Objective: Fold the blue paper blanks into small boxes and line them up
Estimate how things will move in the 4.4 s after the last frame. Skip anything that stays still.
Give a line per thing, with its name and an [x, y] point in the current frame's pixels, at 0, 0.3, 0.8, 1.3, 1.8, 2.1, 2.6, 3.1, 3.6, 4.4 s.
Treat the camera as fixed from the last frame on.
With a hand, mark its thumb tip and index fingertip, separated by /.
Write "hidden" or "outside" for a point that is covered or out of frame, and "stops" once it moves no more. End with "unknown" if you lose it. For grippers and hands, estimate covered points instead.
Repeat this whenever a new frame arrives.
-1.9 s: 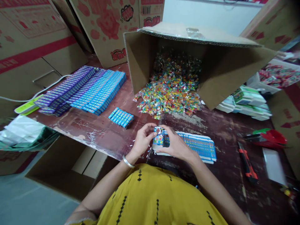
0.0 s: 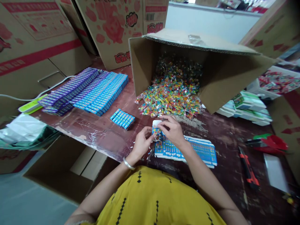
small blue paper box: [157, 132] [158, 131] [159, 138] [159, 138] [157, 135] [135, 124] [133, 124] stops
small blue paper box: hidden hidden hidden hidden hidden [159, 143] [159, 142] [163, 132] [158, 135] [161, 143]
left hand: [157, 136]/[155, 132] [158, 135]/[154, 125] [160, 137]/[154, 129] [160, 139]/[157, 128] [155, 135]/[152, 130] [136, 125]/[134, 124] [158, 152]/[154, 135] [166, 142]/[162, 128] [162, 139]/[164, 136] [163, 140]/[163, 133]
right hand: [159, 126]/[157, 127] [161, 129]/[160, 124] [161, 128]/[163, 125] [159, 128]/[162, 131] [154, 145]/[155, 125] [157, 139]/[160, 122] [161, 132]/[159, 130] [167, 128]/[164, 129] [164, 134]/[166, 129] [167, 134]/[165, 134]

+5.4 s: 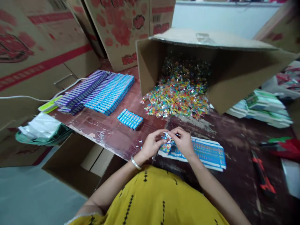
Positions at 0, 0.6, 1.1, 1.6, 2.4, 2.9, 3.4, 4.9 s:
small blue paper box: [165, 144] [166, 142] [156, 135] [161, 131] [164, 136] [165, 139] [163, 137] [142, 125]
small blue paper box: hidden hidden [165, 147] [165, 147] [165, 147] hidden hidden [172, 135]
small wrapped candy: hidden hidden [164, 113] [168, 122] hidden hidden hidden hidden
left hand: [167, 143]/[169, 132] [165, 136]/[161, 131] [156, 141]/[156, 135] [160, 137]/[160, 132] [165, 137]/[161, 129] [165, 141]/[162, 128] [163, 136]/[159, 128] [174, 145]/[170, 131]
right hand: [171, 133]/[171, 137] [164, 152]/[165, 131] [162, 113]/[163, 113] [170, 121]/[168, 122] [168, 130]/[168, 127] [165, 129]/[167, 131] [161, 147]/[161, 127] [174, 128]/[176, 132]

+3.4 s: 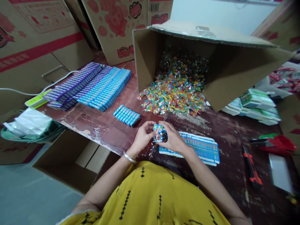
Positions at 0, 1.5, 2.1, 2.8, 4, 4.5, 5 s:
small blue paper box: [159, 133] [138, 121] stops
small blue paper box: hidden [169, 131] [165, 139] [167, 139] [162, 136] [157, 134] [155, 127]
small wrapped candy: hidden hidden hidden hidden hidden [158, 111] [163, 115]
left hand: [159, 132]/[156, 124] [171, 141]/[167, 127] [169, 140]/[171, 142] [168, 137]/[168, 128] [163, 133]/[163, 126] [157, 139]/[155, 132] [155, 133]/[155, 129]
right hand: [158, 143]/[158, 123] [171, 124]/[173, 128] [169, 139]/[169, 139] [171, 131]/[171, 129] [162, 142]/[164, 127] [158, 116]/[158, 111] [167, 113]/[165, 113]

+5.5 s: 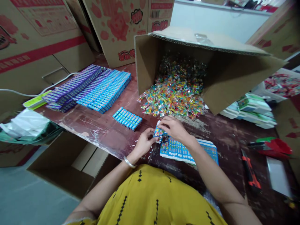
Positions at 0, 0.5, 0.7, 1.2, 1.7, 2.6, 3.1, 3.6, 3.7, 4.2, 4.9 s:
small blue paper box: [160, 133] [163, 137] [163, 137] [164, 139] [160, 136] [140, 125] stops
small blue paper box: [164, 148] hidden hidden hidden hidden [165, 143] [171, 135] [162, 138] [162, 133] [165, 136] [167, 145]
left hand: [159, 138]/[158, 134] [164, 141]/[163, 132] [164, 139]/[158, 129] [164, 141]/[160, 128] [160, 136]/[156, 129] [166, 154]/[162, 140] [173, 145]/[169, 129] [167, 138]/[168, 137] [165, 133]/[166, 133] [165, 137]/[163, 127] [168, 143]/[167, 135]
right hand: [161, 125]/[160, 126] [165, 131]/[164, 132] [166, 129]/[168, 126] [165, 128]/[166, 131] [157, 144]/[158, 127] [166, 133]/[165, 131] [173, 127]/[173, 130] [169, 137]/[170, 134] [169, 135]/[171, 130] [169, 133]/[169, 127] [171, 136]/[170, 138]

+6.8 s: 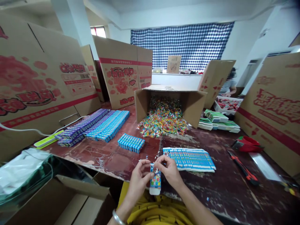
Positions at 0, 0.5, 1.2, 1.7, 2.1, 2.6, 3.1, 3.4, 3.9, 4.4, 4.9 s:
small blue paper box: [155, 179] [154, 172] [155, 176] [148, 168] [149, 159] [150, 156] [158, 164] [160, 164] [160, 167] [159, 171] [156, 176]
small wrapped candy: hidden hidden hidden [144, 134] [155, 138] hidden hidden hidden hidden hidden hidden
left hand: [155, 173]/[150, 163] [154, 172]/[152, 157] [153, 168]/[148, 165] [149, 172]/[148, 168] [150, 162]/[149, 160] [152, 160]/[150, 157] [159, 164]/[156, 157] [161, 162]/[154, 155] [162, 168]/[157, 158] [161, 172]/[157, 159] [158, 176]/[154, 163]
right hand: [156, 163]/[158, 166] [155, 158]/[159, 161] [157, 183]/[149, 161] [147, 136]/[143, 136] [156, 136]/[155, 136] [154, 149]/[152, 149] [159, 155]/[159, 158] [160, 153]/[161, 152] [158, 157]/[161, 158] [158, 158]/[161, 162] [155, 161]/[159, 166]

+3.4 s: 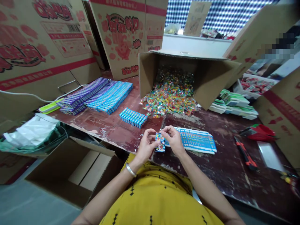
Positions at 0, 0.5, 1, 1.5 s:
small blue paper box: [160, 142] [160, 145] [159, 149] [155, 152]
left hand: [161, 141]/[155, 132] [162, 146]/[157, 136] [161, 151]/[157, 137] [157, 154]/[154, 140]
right hand: [161, 131]/[163, 130] [159, 135]/[162, 137] [159, 137]/[161, 140] [156, 139]/[159, 143]

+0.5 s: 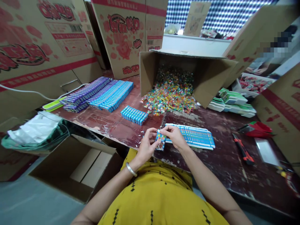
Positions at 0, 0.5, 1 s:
small blue paper box: [160, 140] [159, 144] [156, 147]
left hand: [162, 141]/[158, 132] [161, 145]/[158, 133] [158, 148]/[155, 136]
right hand: [160, 131]/[163, 133] [160, 133]/[162, 136] [156, 135]/[159, 139]

